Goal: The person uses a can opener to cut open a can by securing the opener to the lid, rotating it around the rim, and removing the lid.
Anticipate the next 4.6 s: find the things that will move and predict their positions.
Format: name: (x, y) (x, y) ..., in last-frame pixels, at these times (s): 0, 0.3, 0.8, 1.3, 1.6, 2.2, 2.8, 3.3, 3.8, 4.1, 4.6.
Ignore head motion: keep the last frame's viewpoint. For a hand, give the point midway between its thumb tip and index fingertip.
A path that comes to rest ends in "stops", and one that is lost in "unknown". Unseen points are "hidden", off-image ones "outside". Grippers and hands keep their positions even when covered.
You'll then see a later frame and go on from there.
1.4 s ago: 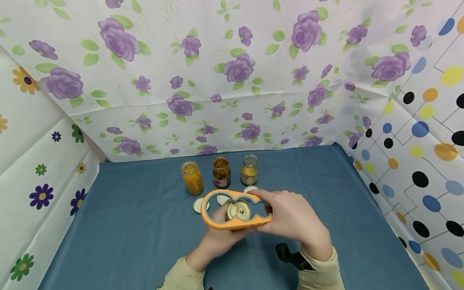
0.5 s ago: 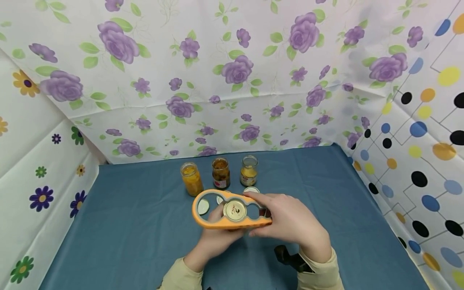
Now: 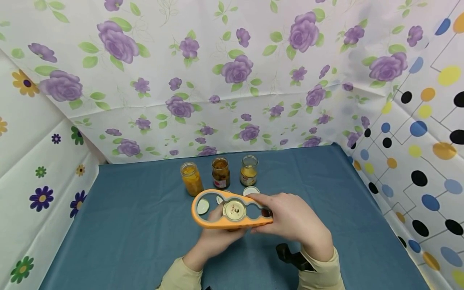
orange and grey jar opener: (232, 210) (232, 211) (231, 214) (231, 213) (230, 214) (228, 227) (227, 232) (228, 232) (228, 227) stops
glass jar of orange puree: (233, 216) (234, 218) (234, 220) (233, 220) (232, 220) (230, 230) (230, 234) (230, 234) (220, 227) (208, 220) (171, 197)
gold metal jar lid: (234, 211) (234, 213) (234, 215) (234, 214) (233, 214) (232, 226) (231, 230) (232, 228) stops
left hand: (245, 212) (245, 214) (245, 220) (244, 222) (243, 224) (241, 234) (241, 241) (242, 243) (236, 225) (220, 219) (185, 194)
right hand: (244, 213) (245, 214) (245, 216) (246, 215) (245, 215) (244, 221) stops

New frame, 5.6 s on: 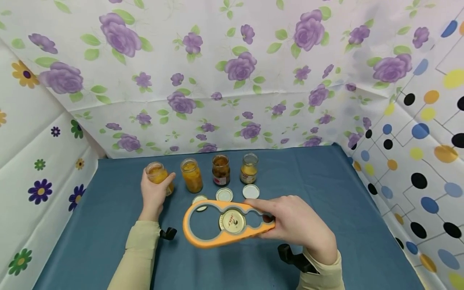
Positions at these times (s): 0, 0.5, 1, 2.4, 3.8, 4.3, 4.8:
orange and grey jar opener: (228, 222) (227, 223) (227, 224) (229, 215) (229, 221) (248, 197) (311, 174)
gold metal jar lid: (233, 222) (232, 222) (232, 222) (232, 214) (235, 218) (195, 206) (163, 209)
left hand: (166, 167) (166, 167) (161, 167) (228, 200) (234, 212) (196, 204) (167, 205)
right hand: (243, 218) (243, 218) (243, 219) (245, 210) (245, 213) (262, 197) (313, 187)

